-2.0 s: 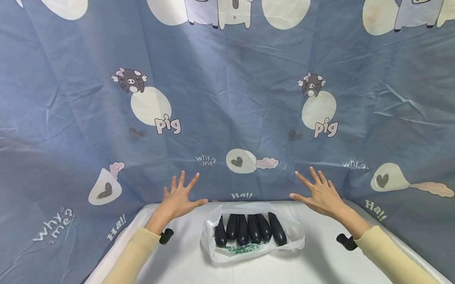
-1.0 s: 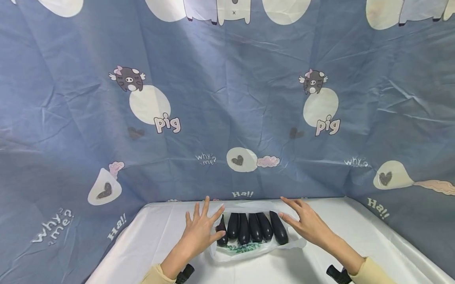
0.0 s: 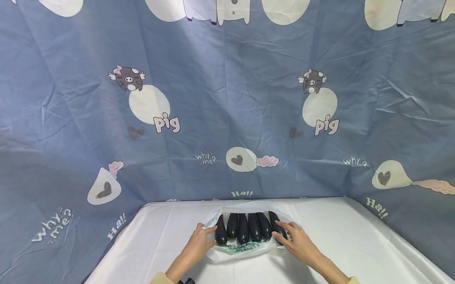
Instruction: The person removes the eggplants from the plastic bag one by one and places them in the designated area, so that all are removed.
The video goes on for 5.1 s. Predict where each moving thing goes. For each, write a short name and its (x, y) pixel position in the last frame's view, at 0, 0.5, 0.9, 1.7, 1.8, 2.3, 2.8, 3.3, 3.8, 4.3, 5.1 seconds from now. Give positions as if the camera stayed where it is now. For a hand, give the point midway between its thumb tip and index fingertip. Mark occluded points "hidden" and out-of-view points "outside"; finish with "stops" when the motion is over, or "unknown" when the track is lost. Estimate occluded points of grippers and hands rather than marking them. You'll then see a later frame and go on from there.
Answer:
right hand: (269, 226) (270, 225) (272, 220) (275, 225) (276, 224) (277, 227) (277, 232) (277, 233) (275, 231) (275, 231) (271, 233)

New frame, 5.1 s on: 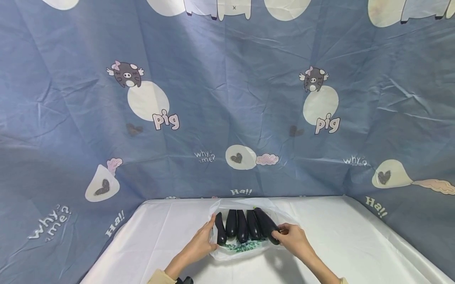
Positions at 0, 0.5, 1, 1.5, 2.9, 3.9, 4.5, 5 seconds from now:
dark purple eggplant: (267, 226) (266, 226) (269, 221) (290, 206) (307, 214) (305, 220) stops
right hand: (270, 231) (270, 232) (274, 226) (293, 212) (308, 219) (306, 226) stops

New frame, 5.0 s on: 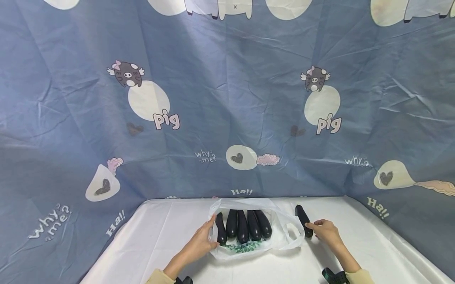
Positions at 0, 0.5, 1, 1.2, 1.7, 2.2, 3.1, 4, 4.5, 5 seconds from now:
right hand: (307, 225) (308, 224) (308, 223) (309, 222) (310, 214) (305, 209) (291, 207) (280, 206) (267, 214) (259, 220)

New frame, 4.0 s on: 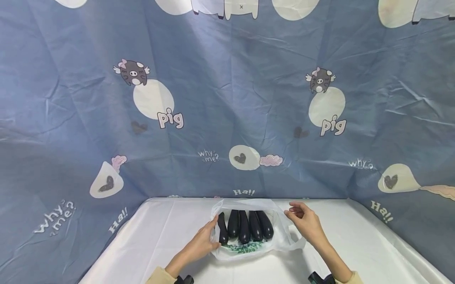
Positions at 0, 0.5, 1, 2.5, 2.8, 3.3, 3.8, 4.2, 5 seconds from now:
right hand: (283, 207) (269, 215) (261, 221) (264, 227) stops

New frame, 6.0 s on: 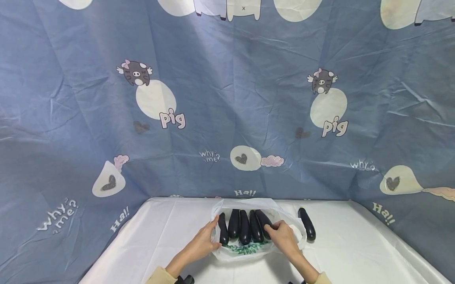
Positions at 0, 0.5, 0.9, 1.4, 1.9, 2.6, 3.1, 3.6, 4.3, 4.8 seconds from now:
dark purple eggplant: (264, 222) (261, 222) (259, 221) (265, 214) (278, 207) (295, 205) (309, 207) (317, 212) (319, 221) (320, 222)
right hand: (265, 227) (263, 225) (264, 223) (270, 218) (282, 212) (299, 209) (311, 211) (320, 215) (321, 223) (321, 228)

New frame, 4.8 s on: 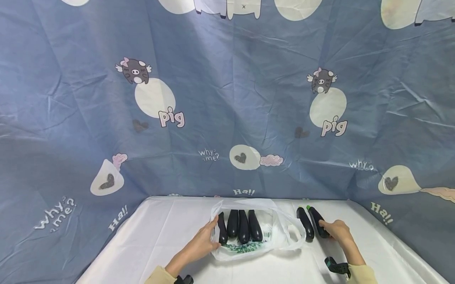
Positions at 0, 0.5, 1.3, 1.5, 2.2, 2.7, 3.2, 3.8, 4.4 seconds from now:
right hand: (320, 227) (320, 228) (322, 220) (322, 218) (316, 209) (305, 206) (291, 208) (276, 214) (270, 218)

